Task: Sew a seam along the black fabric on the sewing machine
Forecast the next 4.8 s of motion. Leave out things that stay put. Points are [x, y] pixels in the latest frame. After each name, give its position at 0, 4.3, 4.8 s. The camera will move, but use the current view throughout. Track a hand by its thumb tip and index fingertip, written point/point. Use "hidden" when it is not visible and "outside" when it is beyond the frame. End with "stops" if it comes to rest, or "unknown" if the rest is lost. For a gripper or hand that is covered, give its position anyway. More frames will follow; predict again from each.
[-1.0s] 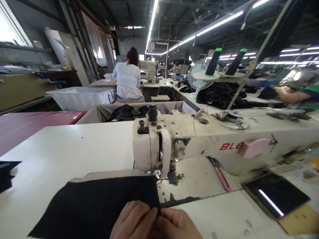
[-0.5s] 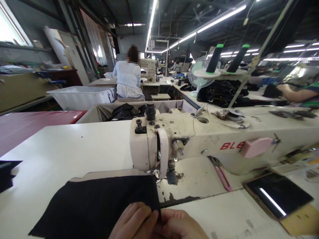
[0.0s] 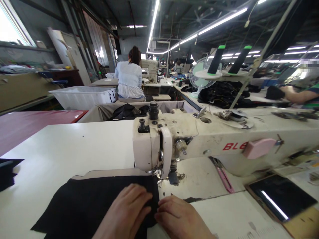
black fabric panel with beige backing: [100, 204] hidden [130, 182]

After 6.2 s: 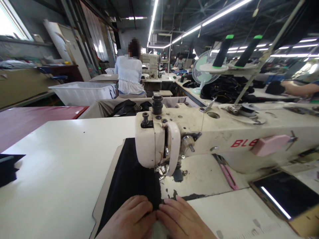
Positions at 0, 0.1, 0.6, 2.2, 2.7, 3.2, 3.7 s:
black fabric panel with beige backing: [131, 183] [131, 181] [130, 162] [106, 188] [107, 186] stops
left hand: [152, 221]/[158, 221] [150, 223]/[157, 222] [147, 206]/[158, 192] [150, 198]/[158, 184] [156, 184]/[162, 184] [161, 181]/[163, 183] [160, 180]/[163, 179]
right hand: [168, 225]/[158, 217] [169, 224]/[158, 216] [164, 197]/[157, 192] [155, 191]/[155, 191] [162, 186]/[157, 188] [158, 186]/[159, 190] [160, 186]/[161, 194]

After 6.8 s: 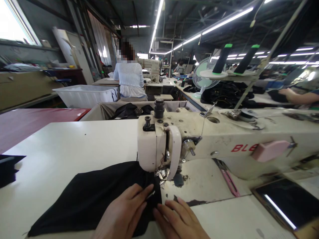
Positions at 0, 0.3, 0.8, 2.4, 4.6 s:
black fabric panel with beige backing: [100, 196] [99, 193] [103, 178] [102, 174] [103, 175]
left hand: [145, 203]/[157, 190] [149, 208]/[158, 196] [151, 188]/[160, 184] [152, 179]/[155, 188] unknown
right hand: [165, 222]/[155, 212] [164, 220]/[156, 213] [162, 212]/[156, 187] [173, 198]/[159, 185] [176, 199]/[163, 190]

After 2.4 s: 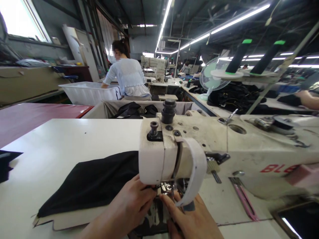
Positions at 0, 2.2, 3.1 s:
right hand: [178, 216]/[161, 198] [181, 218]/[166, 205] [179, 216]/[166, 206]

